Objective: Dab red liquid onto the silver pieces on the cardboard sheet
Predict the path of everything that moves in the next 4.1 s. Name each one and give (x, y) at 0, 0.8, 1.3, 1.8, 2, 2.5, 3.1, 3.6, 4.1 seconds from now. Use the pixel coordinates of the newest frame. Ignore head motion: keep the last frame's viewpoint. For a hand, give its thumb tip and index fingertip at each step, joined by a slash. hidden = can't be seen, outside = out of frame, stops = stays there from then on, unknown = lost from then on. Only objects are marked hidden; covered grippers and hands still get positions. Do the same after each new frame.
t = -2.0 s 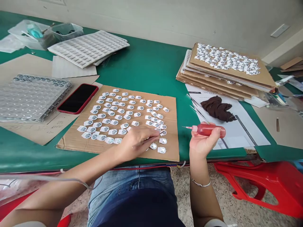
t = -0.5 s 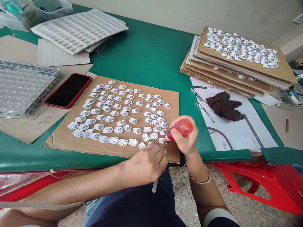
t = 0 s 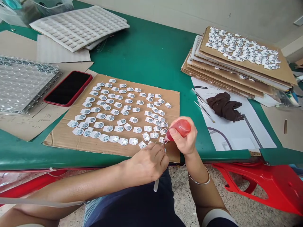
red squeeze bottle with needle tip: (179, 129) (180, 129) (182, 130) (181, 128) (182, 128) (185, 128) (184, 130) (194, 145) (191, 144)
metal tweezers: (159, 171) (159, 170) (159, 170) (158, 170) (158, 170) (158, 166) (157, 136) (152, 133) (152, 133)
left hand: (164, 158)/(163, 158) (163, 158)/(162, 159) (163, 158)/(161, 160) (163, 158)/(162, 159) (163, 158)/(162, 160) (163, 157)/(162, 161) (164, 142)/(165, 146) (161, 141)/(162, 141) (161, 141)/(162, 142)
right hand: (169, 130)/(175, 123) (170, 128)/(176, 123) (172, 129)/(177, 123) (171, 128)/(177, 122) (173, 127)/(179, 122) (174, 127)/(181, 122) (172, 132)/(179, 124) (189, 142)/(196, 138) (184, 140)/(192, 136)

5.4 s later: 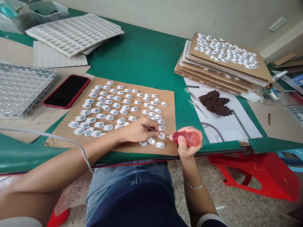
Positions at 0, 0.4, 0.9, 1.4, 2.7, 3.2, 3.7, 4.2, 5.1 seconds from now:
red squeeze bottle with needle tip: (185, 138) (185, 138) (185, 137) (185, 138) (182, 138) (199, 124) (192, 117) (190, 117) (197, 104)
metal tweezers: (151, 129) (150, 129) (151, 129) (151, 128) (151, 129) (134, 112) (51, 94) (53, 88) (59, 62)
left hand: (159, 135)/(160, 136) (159, 136)/(161, 136) (158, 135)/(160, 137) (158, 135)/(159, 137) (158, 135)/(160, 137) (150, 117)/(149, 117) (75, 91)/(70, 93) (77, 88)/(70, 88) (93, 71)/(88, 68)
right hand: (179, 136)/(186, 132) (179, 137)/(185, 132) (180, 136)/(185, 132) (179, 137)/(184, 132) (175, 139)/(181, 133) (211, 121)/(198, 121) (200, 108)/(189, 115) (195, 107)/(186, 114) (209, 95)/(195, 101)

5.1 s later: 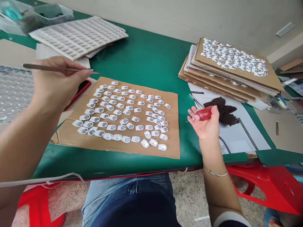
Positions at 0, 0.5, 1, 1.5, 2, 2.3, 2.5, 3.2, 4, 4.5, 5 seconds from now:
red squeeze bottle with needle tip: (204, 114) (194, 122) (196, 125) (187, 131) (176, 135) (176, 136) (175, 136) (176, 133) (179, 133) (180, 135) (199, 157)
metal tweezers: (61, 69) (150, 159) (151, 161) (153, 174) (158, 182) (157, 182) (157, 182) (157, 181) (157, 180) (156, 174) (153, 148)
left hand: (97, 78)/(91, 75) (159, 157)/(164, 155) (160, 158)/(164, 157) (162, 164)/(159, 167) (164, 167)/(161, 170) (164, 167)/(161, 169) (164, 167)/(161, 170) (165, 167)/(161, 170) (163, 166)/(161, 169) (163, 164)/(158, 168) (162, 151)/(159, 156)
right hand: (217, 106)/(201, 110) (200, 117)/(191, 114) (202, 119)/(194, 116) (185, 127)/(182, 125) (166, 137)/(170, 131) (165, 137)/(170, 131) (165, 138)/(170, 131) (166, 134)/(170, 130) (169, 133)/(175, 128) (168, 138)/(175, 131) (193, 155)/(197, 147)

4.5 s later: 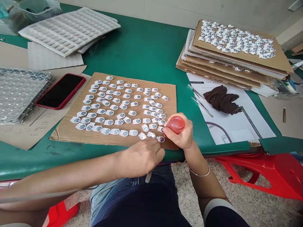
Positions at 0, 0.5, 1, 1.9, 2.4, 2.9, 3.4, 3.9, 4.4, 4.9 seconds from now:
red squeeze bottle with needle tip: (175, 125) (195, 146) (186, 143) (185, 145) (186, 145) (186, 146) (185, 145) (184, 146) stops
metal tweezers: (152, 165) (148, 140) stops
left hand: (159, 155)/(155, 159) (157, 142)/(155, 147) (156, 142)/(155, 147) (155, 143)/(154, 148) (156, 142)/(153, 148) (155, 143)/(154, 148) (155, 143)/(155, 148) (157, 144)/(155, 147) (155, 143)/(156, 146) (153, 143)/(156, 147)
right hand: (163, 129)/(170, 122) (188, 144)/(193, 137) (177, 143)/(184, 136) (176, 144)/(184, 137) (176, 145)/(183, 138) (176, 145)/(183, 137) (176, 145)/(182, 138) (176, 146)/(181, 138) (173, 148)/(180, 139) (174, 149)/(181, 139)

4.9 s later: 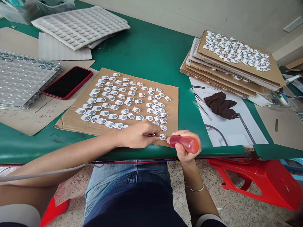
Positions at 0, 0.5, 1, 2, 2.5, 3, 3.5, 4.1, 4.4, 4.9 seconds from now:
red squeeze bottle with needle tip: (184, 143) (218, 108) (180, 119) (168, 121) (165, 121) (166, 121) (167, 120) stops
metal tweezers: (152, 135) (139, 113) (139, 137) (140, 156) (140, 157) (141, 156) (141, 156) (141, 154) (140, 154) (140, 148)
left hand: (156, 138)/(158, 142) (153, 118)/(153, 119) (149, 135)/(150, 139) (150, 146)/(146, 149) (149, 146)/(145, 150) (149, 146)/(146, 149) (148, 146)/(146, 149) (150, 148)/(146, 149) (150, 149)/(147, 148) (148, 143)/(145, 147)
right hand: (176, 144)/(183, 136) (229, 104)/(218, 100) (177, 116)/(178, 114) (158, 122)/(163, 117) (155, 121)/(160, 117) (156, 120)/(161, 116) (156, 119)/(162, 116) (158, 119)/(165, 116) (158, 120)/(165, 116) (157, 123)/(164, 117)

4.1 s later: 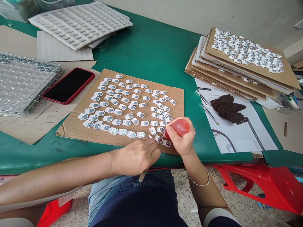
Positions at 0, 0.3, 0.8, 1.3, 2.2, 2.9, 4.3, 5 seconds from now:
red squeeze bottle with needle tip: (178, 129) (178, 129) (177, 130) (189, 141) (184, 142) (183, 143) (181, 144) (178, 144)
metal tweezers: (147, 164) (147, 164) (147, 158) (148, 140) (147, 140) (146, 138) (146, 135) (147, 134)
left hand: (157, 158)/(153, 158) (158, 159)/(153, 157) (155, 152)/(152, 156) (155, 142)/(156, 146) (153, 142)/(156, 146) (154, 142)/(155, 145) stops
right hand: (166, 127)/(173, 123) (166, 128)/(173, 123) (165, 131)/(172, 125) (179, 139)/(186, 132) (173, 140)/(181, 135) (173, 141)/(181, 136) (171, 142)/(178, 136) (169, 142)/(176, 135)

